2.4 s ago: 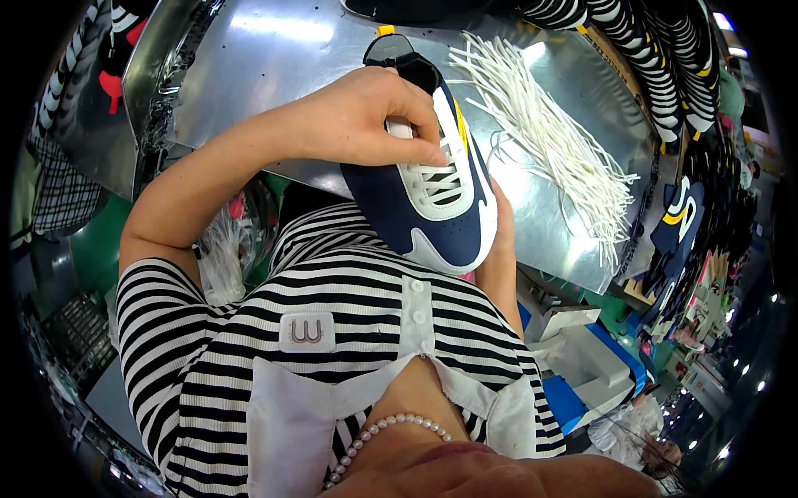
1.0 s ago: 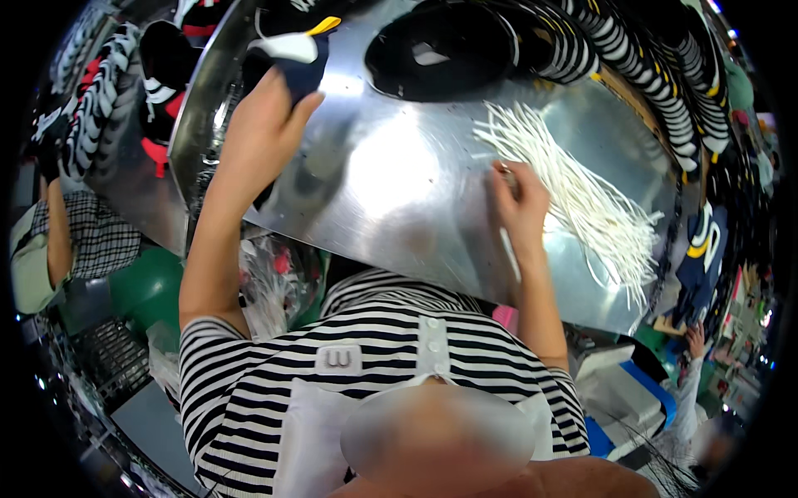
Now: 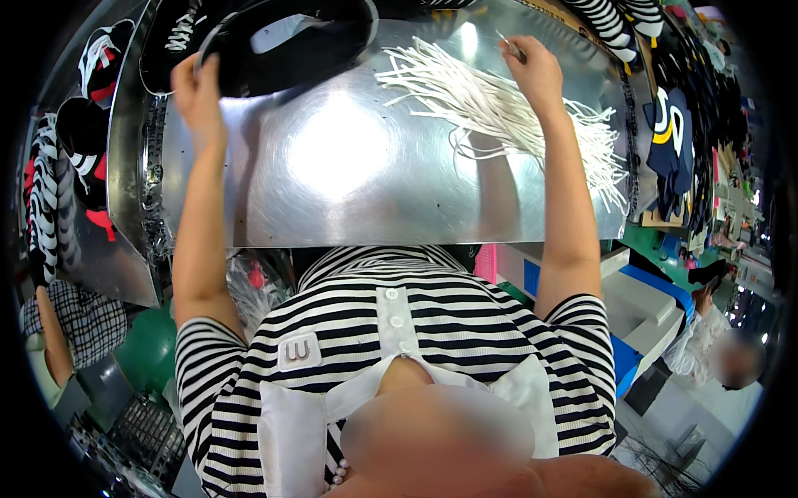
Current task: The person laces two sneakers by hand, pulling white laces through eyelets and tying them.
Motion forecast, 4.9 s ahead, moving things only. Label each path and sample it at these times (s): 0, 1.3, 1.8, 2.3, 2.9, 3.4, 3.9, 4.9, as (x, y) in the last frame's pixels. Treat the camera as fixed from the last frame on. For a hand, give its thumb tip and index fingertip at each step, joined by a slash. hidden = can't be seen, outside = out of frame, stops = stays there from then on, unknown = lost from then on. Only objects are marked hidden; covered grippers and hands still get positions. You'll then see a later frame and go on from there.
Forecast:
navy and white sneaker upper: (289, 44) (318, 182) (330, 135) (327, 141) (315, 152) (322, 153) (298, 159) (318, 124)
white shoelace: hidden (366, 182) (372, 174) (364, 176) (370, 191) (367, 177) (362, 188) (365, 161)
lacing hook tool with wrapped handle: (512, 49) (387, 134) (404, 130) (388, 139) (388, 141) (389, 152) (420, 152) (386, 151)
left hand: (211, 60)/(207, 56) (325, 149)/(338, 162) (319, 122)/(361, 122) (324, 107)/(361, 117) (354, 143)/(360, 141) (355, 151)/(358, 142) (324, 152)/(334, 143) (334, 159)/(328, 141)
right hand: (503, 50)/(504, 44) (359, 136)/(361, 118) (367, 137)/(395, 115) (360, 143)/(383, 127) (361, 153)/(383, 132) (389, 155)/(391, 147) (413, 157)/(416, 139) (353, 155)/(361, 154)

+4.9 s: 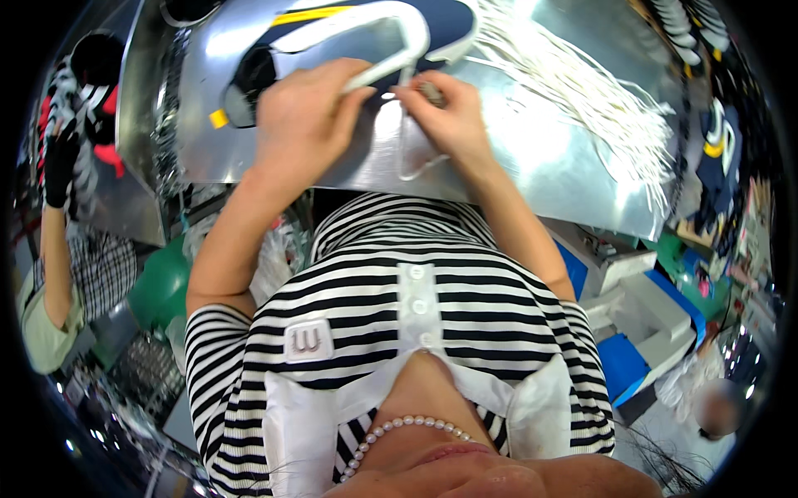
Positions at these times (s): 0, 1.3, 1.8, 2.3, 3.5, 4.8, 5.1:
navy and white sneaker upper: (355, 50) (358, 84) (363, 83) (352, 84) (359, 89) (381, 72) (377, 73)
white shoelace: (405, 100) (403, 94) (408, 94) (410, 120) (396, 112) (434, 94) (429, 92)
lacing hook tool with wrapped handle: (430, 92) (427, 81) (419, 98) (493, 112) (474, 81) (457, 67) (462, 69)
left hand: (370, 90)/(366, 70) (394, 81)/(373, 81) (395, 95)/(389, 83) (355, 118)/(374, 103) (372, 85)/(375, 82) (420, 51)/(419, 46) (364, 73)/(361, 62)
right hand: (392, 92)/(400, 92) (424, 82)/(430, 79) (416, 101)/(426, 95) (477, 119)/(482, 111) (434, 82)/(455, 67) (423, 69)/(419, 67) (436, 60)/(433, 54)

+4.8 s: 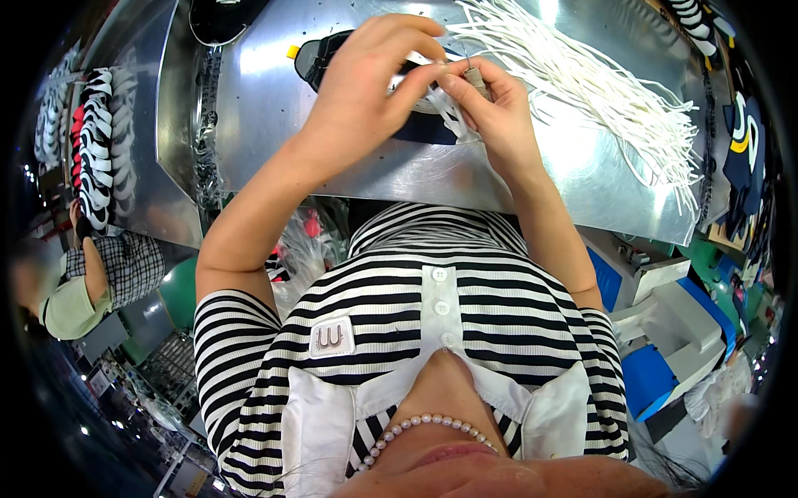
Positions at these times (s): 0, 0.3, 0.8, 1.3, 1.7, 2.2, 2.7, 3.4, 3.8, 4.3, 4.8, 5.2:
navy and white sneaker upper: (401, 87) (399, 88) (393, 94) (395, 95) (389, 94) (389, 95) (392, 98) (393, 106) (393, 106) (396, 99) (392, 100) (387, 104)
white shoelace: (453, 106) (451, 103) (440, 108) (448, 108) (444, 129) (441, 127) (445, 118) (305, 58) (440, 109) (422, 95) (422, 99) (416, 95)
lacing hook tool with wrapped handle: (474, 78) (481, 79) (443, 67) (489, 74) (460, 99) (460, 108) (476, 59) hidden hidden (446, 132) (434, 126) (425, 125)
left hand: (435, 66)/(433, 61) (386, 88)/(383, 78) (415, 100)/(402, 95) (416, 69)/(417, 98) (431, 92)/(428, 92) (427, 103)/(425, 98) (412, 89)/(415, 98) (91, 122)/(102, 102) (411, 141)/(409, 134) (408, 117)/(397, 105) (410, 126)/(403, 115) (412, 138)/(414, 125)
right hand: (442, 82)/(438, 80) (455, 72)/(453, 66) (423, 71)/(426, 64) (450, 72)/(457, 55) (435, 103)/(454, 77) (456, 110)/(461, 103) (470, 51)/(465, 46) (447, 49)/(452, 48) (451, 48)/(453, 41) (448, 136)/(446, 118) (435, 127)/(442, 116) (424, 117)/(431, 108)

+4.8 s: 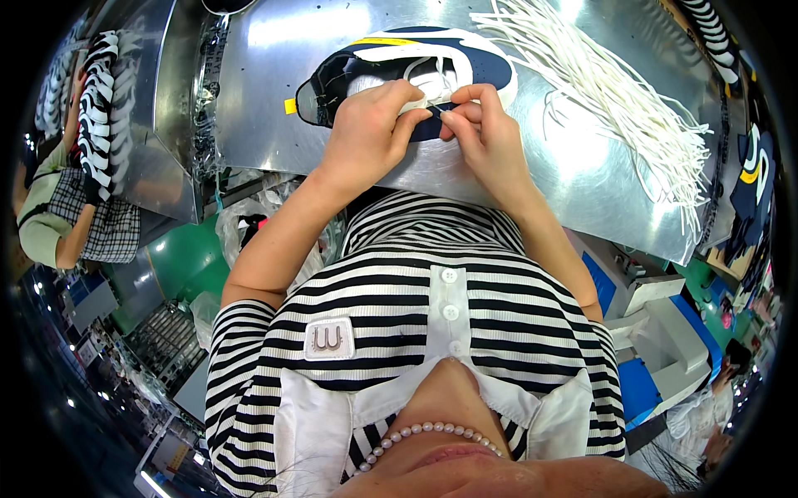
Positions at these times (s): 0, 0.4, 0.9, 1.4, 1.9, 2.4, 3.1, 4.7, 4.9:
navy and white sneaker upper: (405, 82) (399, 86) (408, 93) (406, 98) (409, 96) (432, 122) (417, 109) stops
white shoelace: (436, 85) (431, 80) (451, 96) (434, 124) (436, 118) (471, 126) (462, 110) (460, 131) (459, 133)
lacing hook tool with wrapped handle: (446, 113) (437, 112) (508, 136) (450, 118) (442, 119) (505, 79) (486, 68) (477, 105) (480, 113)
left hand: (422, 112)/(416, 99) (423, 124)/(427, 111) (424, 122)/(420, 112) (408, 143)/(415, 132) (416, 138)/(415, 133) (441, 162)/(439, 141) (447, 145)/(416, 51) (432, 107)/(424, 77) (432, 108)/(427, 76)
right hand: (447, 115)/(456, 104) (437, 103)/(445, 95) (480, 139)/(486, 128) (441, 126)/(432, 113) (443, 132)/(444, 119) (489, 83)/(492, 73) (466, 66)/(470, 60) (454, 111)/(462, 86) (462, 117)/(469, 109)

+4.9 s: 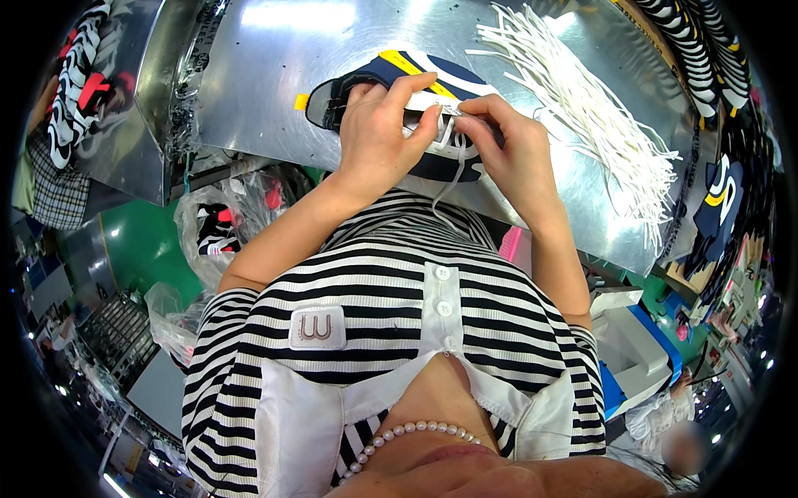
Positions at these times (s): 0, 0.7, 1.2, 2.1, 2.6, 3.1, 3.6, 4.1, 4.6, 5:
navy and white sneaker upper: (411, 113) (418, 113) (424, 108) (429, 102) (431, 96) (445, 82) (423, 90) (422, 102) stops
white shoelace: (455, 137) (460, 126) (465, 116) (471, 113) (468, 101) (482, 101) (471, 123) (462, 105) (463, 104) (459, 111)
lacing hook tool with wrapped handle: (479, 121) (516, 117) (495, 76) (513, 66) (496, 135) (502, 139) (479, 184) (483, 114) (471, 145) (463, 144)
left hand: (430, 110)/(432, 79) (422, 110)/(433, 72) (412, 93)/(420, 59) (443, 143)/(449, 97) (447, 117)/(447, 96) (454, 122)/(458, 105) (435, 116)/(441, 99) (440, 128)/(435, 108) (441, 129)/(429, 107) (442, 137)/(432, 120)
right hand: (461, 123)/(468, 116) (499, 105)/(500, 101) (488, 77)/(491, 73) (506, 65)/(502, 63) (473, 140)/(482, 134) (474, 142)/(474, 134) (456, 189)/(452, 181) (465, 114)/(471, 100) (467, 150)/(474, 135) (458, 145)/(473, 141)

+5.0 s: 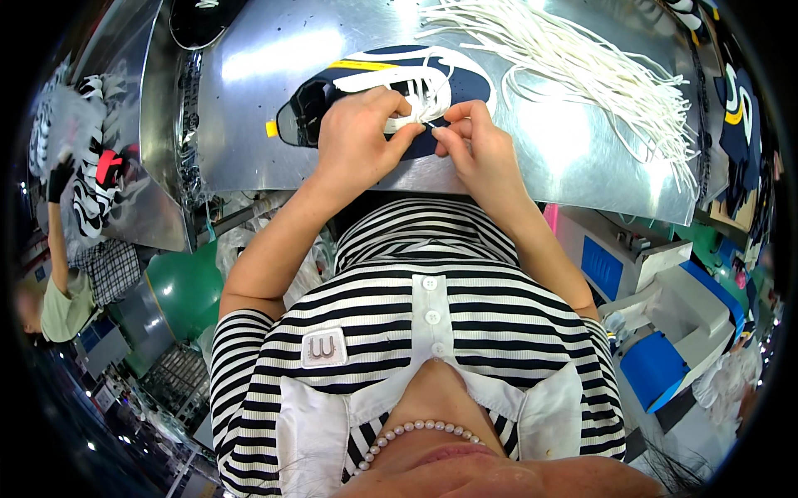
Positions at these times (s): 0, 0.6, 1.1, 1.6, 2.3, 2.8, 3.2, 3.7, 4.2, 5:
navy and white sneaker upper: (387, 101) (387, 109) (388, 108) (388, 109) (387, 106) (378, 117) (382, 117) (389, 127) (393, 136) (393, 132)
white shoelace: (424, 97) (424, 101) (426, 101) (426, 97) (411, 126) (403, 121) (417, 133) (438, 118) (428, 141) (419, 140)
lacing hook tool with wrapped handle: (440, 128) (444, 134) (441, 133) (438, 130) (430, 113) (429, 108) (443, 114) (570, 12) (540, 25) (499, 46)
left hand: (415, 128)/(400, 114) (411, 129)/(398, 116) (412, 129)/(398, 115) (415, 134)/(404, 119) (409, 141)/(408, 132) (403, 142)/(404, 134) (406, 144)/(405, 135) (412, 155)/(414, 144) (407, 159)/(410, 148) (408, 155)/(410, 99)
right hand: (435, 131)/(449, 122) (444, 137)/(448, 129) (442, 134)/(449, 127) (434, 133)/(449, 125) (426, 121)/(415, 96) (416, 122)/(413, 106) (420, 117)/(422, 94) outside (646, 19)/(646, 6) (475, 63)/(468, 45)

